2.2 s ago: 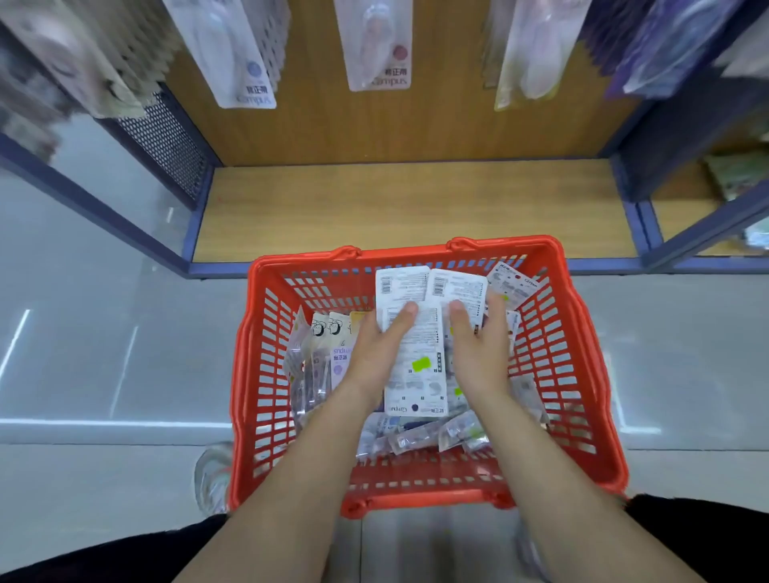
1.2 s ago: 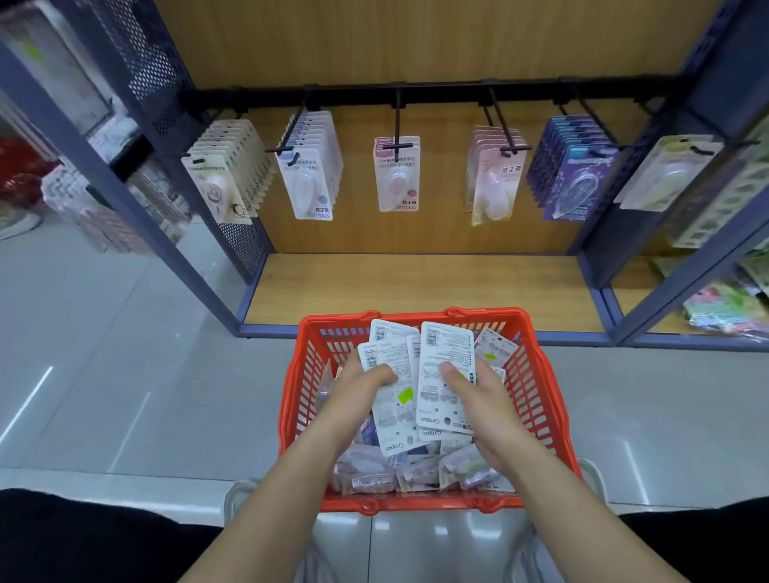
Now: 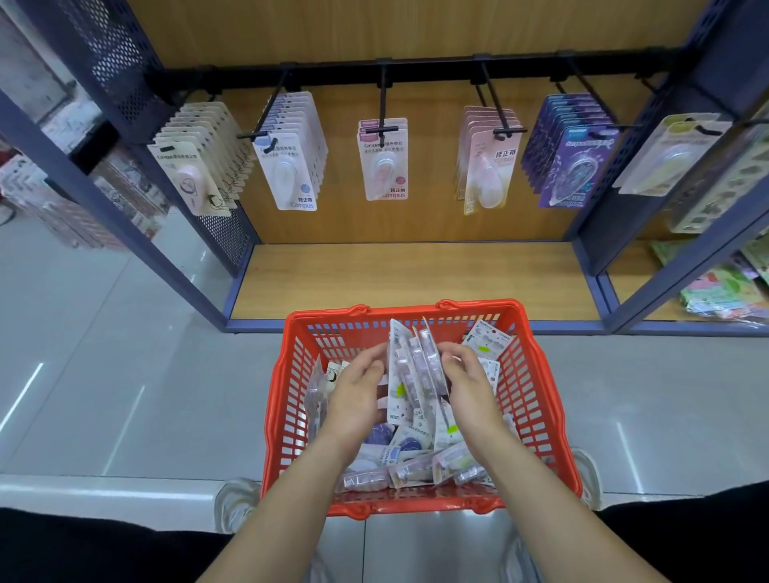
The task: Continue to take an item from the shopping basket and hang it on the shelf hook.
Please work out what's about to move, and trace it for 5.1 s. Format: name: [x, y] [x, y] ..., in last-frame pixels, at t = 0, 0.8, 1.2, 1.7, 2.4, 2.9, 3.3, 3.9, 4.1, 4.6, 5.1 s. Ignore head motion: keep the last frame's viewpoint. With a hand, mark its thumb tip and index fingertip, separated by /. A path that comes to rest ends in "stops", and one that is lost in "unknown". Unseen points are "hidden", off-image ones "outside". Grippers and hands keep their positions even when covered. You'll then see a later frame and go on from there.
pink and blue correction tape pack: [398, 379] [403, 380] [404, 368] [404, 375] [424, 395] [438, 431] [418, 385] [419, 343] [412, 344] [457, 311] hidden
pink and blue correction tape pack: [407, 370] [434, 422] [408, 430] hidden hidden hidden hidden [379, 306] [371, 301] [377, 290] [390, 151]
left hand: [379, 358]/[395, 344] [410, 376]/[399, 348] [403, 366]/[404, 337] [413, 382]/[408, 365] [419, 390]/[403, 338] [432, 414]/[428, 364] [415, 375]/[397, 342] [411, 345]/[394, 335] [404, 339]/[384, 332] [399, 296]/[363, 281] [425, 145]/[364, 127]
right hand: [444, 352]/[433, 345] [431, 360]/[422, 357] [409, 382]/[421, 358] [409, 372]/[434, 324] [439, 396]/[430, 360] [445, 441]/[425, 398] [420, 412]/[412, 378] [404, 363]/[404, 340] [400, 350]/[403, 334] [431, 314]/[445, 302] [492, 141]/[498, 128]

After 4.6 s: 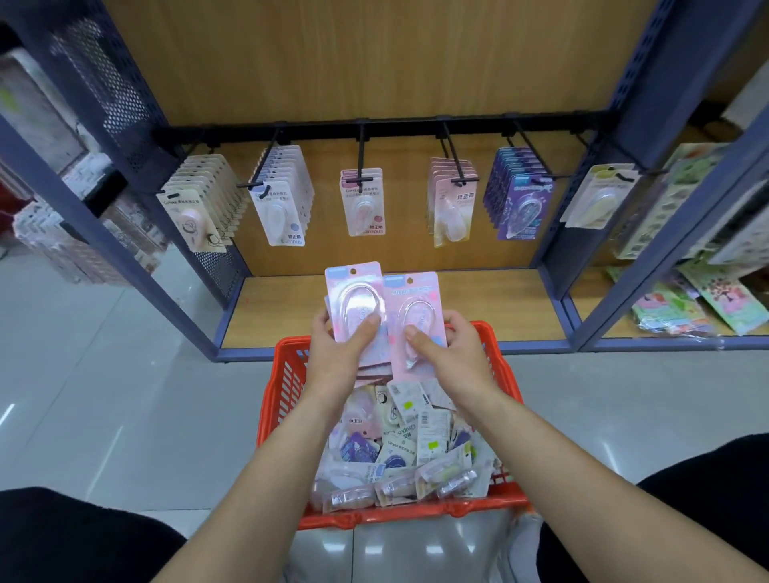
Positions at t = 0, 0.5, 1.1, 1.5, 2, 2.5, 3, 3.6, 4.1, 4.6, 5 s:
pink and blue correction tape pack: [417, 323] [473, 134] hidden hidden hidden hidden hidden hidden hidden hidden hidden
pink and blue correction tape pack: [358, 313] [350, 70] hidden hidden hidden hidden hidden outside outside hidden hidden
left hand: [377, 317]/[346, 305] [388, 200]/[343, 184] outside outside outside outside outside outside outside outside outside
right hand: [404, 331]/[416, 321] [438, 196]/[443, 186] outside outside outside outside outside outside outside outside outside

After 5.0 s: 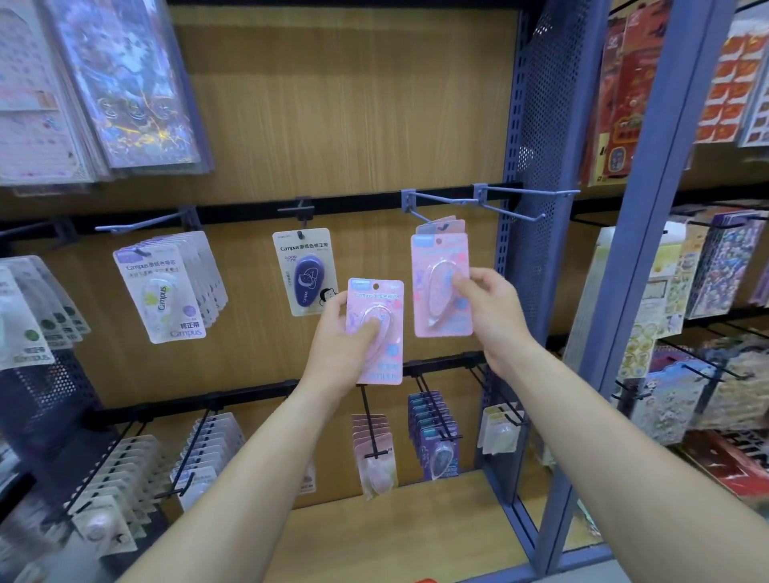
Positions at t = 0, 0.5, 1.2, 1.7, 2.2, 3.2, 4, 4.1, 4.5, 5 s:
pink and blue correction tape pack: [441, 284] [443, 266] [453, 262] [460, 260] hidden hidden hidden hidden hidden hidden
pink and blue correction tape pack: [375, 331] [387, 324] [440, 262] [437, 266] [444, 263] hidden hidden hidden hidden hidden
left hand: [372, 319]/[363, 293] [386, 313]/[372, 296] [443, 256]/[426, 243] [439, 255]/[428, 253] [395, 444]/[376, 415] outside outside outside outside outside
right hand: [455, 273]/[451, 275] [457, 255]/[458, 258] [484, 292]/[484, 291] [477, 311]/[476, 311] [434, 432]/[440, 428] outside outside outside outside outside

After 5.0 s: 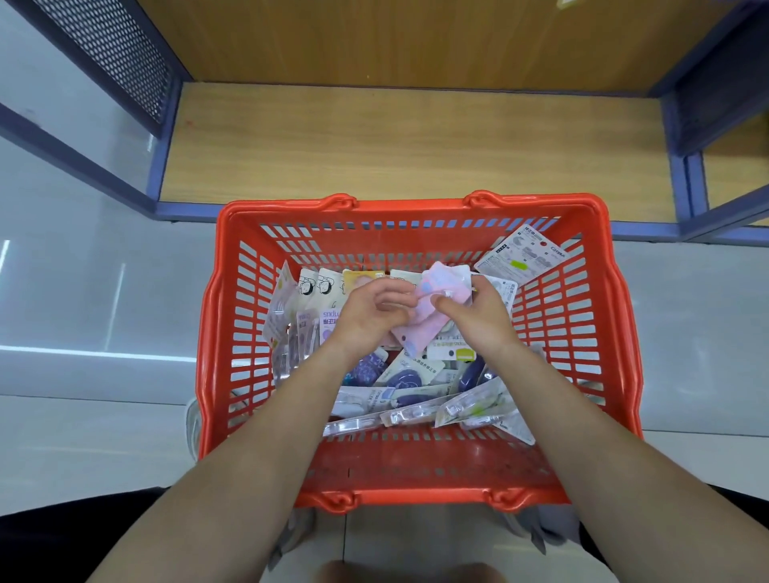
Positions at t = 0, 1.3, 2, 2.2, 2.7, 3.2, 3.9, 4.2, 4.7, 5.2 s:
pink and blue correction tape pack: [430, 308] [441, 332] [450, 314] [448, 311] [466, 288] [456, 302] [466, 311] [500, 328] [526, 356] [520, 340]
pink and blue correction tape pack: [499, 290] [499, 290] [499, 290] [499, 290] [499, 290] [499, 290] [499, 290] [499, 290] [477, 302] [428, 306]
white and yellow correction tape pack: [460, 276] [457, 385] [436, 270] [418, 275] [420, 265] [416, 294] [431, 305] hidden hidden hidden
pink and yellow correction tape pack: [361, 281] [361, 281] [377, 307] [368, 305] [390, 325] [381, 273] [418, 298] [464, 326] hidden hidden
left hand: [406, 319]/[410, 293] [404, 306]/[390, 279] [384, 318]/[362, 279] [372, 318]/[356, 276] [407, 319]/[402, 280] [379, 285]/[366, 241] [418, 288]/[432, 281] [434, 296]/[436, 287] [450, 302]/[441, 287] [390, 295]/[389, 291]
right hand: [435, 295]/[449, 280] [422, 342]/[426, 328] [438, 327]/[451, 302] [437, 326]/[444, 300] [449, 319]/[446, 265] [440, 321]/[435, 283] [452, 331]/[449, 291] [480, 335]/[485, 310] [508, 357]/[517, 339] [500, 338]/[511, 319]

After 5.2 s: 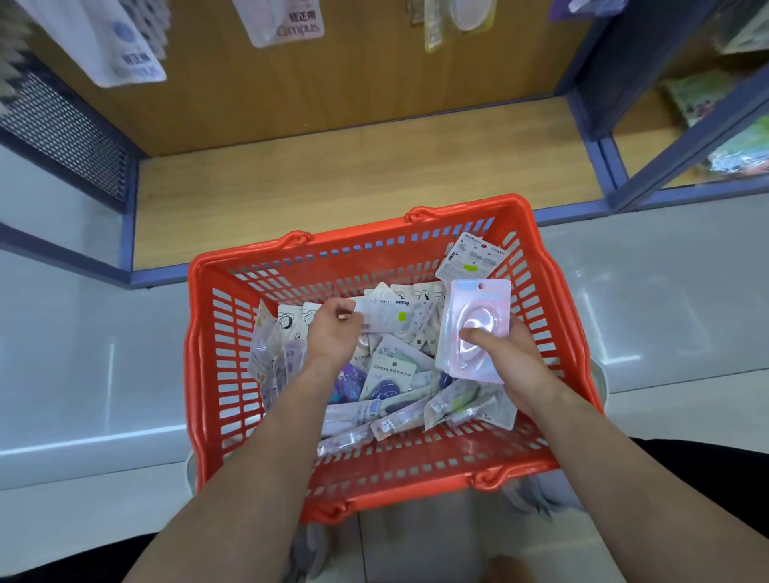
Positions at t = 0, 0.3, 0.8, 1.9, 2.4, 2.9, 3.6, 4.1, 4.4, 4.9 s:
pink and blue correction tape pack: [478, 329] [433, 308] [406, 321] [454, 307] [484, 329] [523, 272] hidden hidden hidden hidden
pink and blue correction tape pack: [390, 316] [358, 343] [353, 335] [370, 323] [291, 407] hidden hidden hidden hidden hidden
pink and yellow correction tape pack: hidden hidden hidden [408, 308] [420, 275] [450, 185] hidden hidden hidden hidden
left hand: [357, 314]/[355, 310] [322, 314]/[322, 311] [360, 337]/[369, 314] [358, 274]/[367, 283] [278, 284]/[280, 258] [389, 359]/[371, 287] unknown
right hand: [460, 331]/[466, 312] [414, 311]/[422, 292] [388, 329]/[393, 310] [430, 314]/[432, 292] [454, 336]/[445, 298] [472, 278]/[464, 237] unknown

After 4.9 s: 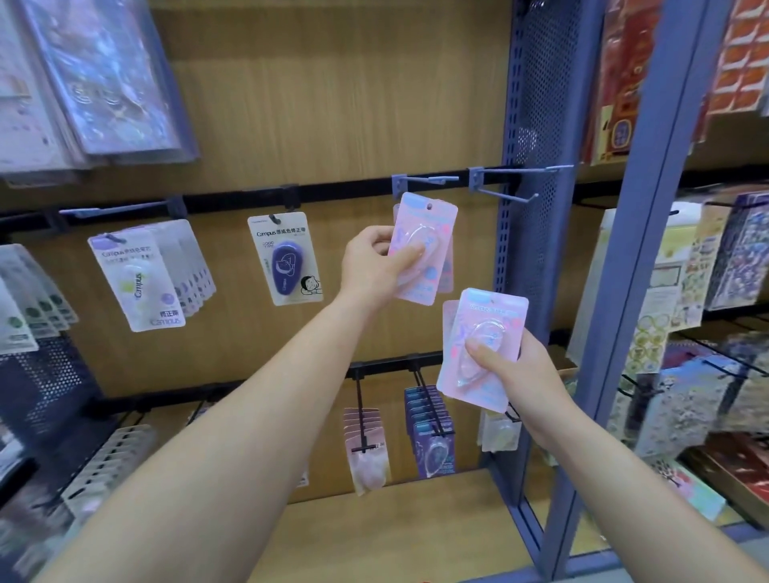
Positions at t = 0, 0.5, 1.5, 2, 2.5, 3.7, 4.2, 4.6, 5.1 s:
pink and blue correction tape pack: [483, 349] [478, 355] [433, 256] [418, 259] [420, 249] [430, 248] stops
white and yellow correction tape pack: hidden hidden [504, 360] [500, 360] [496, 361] [489, 357] [487, 349] [407, 473] [358, 536]
pink and yellow correction tape pack: [449, 327] [442, 335] [470, 358] [464, 356] [460, 355] [430, 351] [421, 324] [333, 476] [301, 534]
left hand: [419, 245]/[404, 236] [424, 282]/[405, 276] [424, 275]/[414, 262] [414, 269]/[404, 262] [415, 260]/[405, 253] [426, 359]/[407, 340] [417, 331]/[405, 308] [328, 487]/[324, 461] [294, 550]/[288, 529]
right hand: [468, 339]/[474, 322] [468, 347]/[469, 328] [501, 340]/[504, 333] [496, 342]/[499, 333] [492, 343]/[497, 334] [482, 342]/[482, 335] [477, 337]/[484, 324] [409, 477]/[403, 458] [356, 544]/[356, 524]

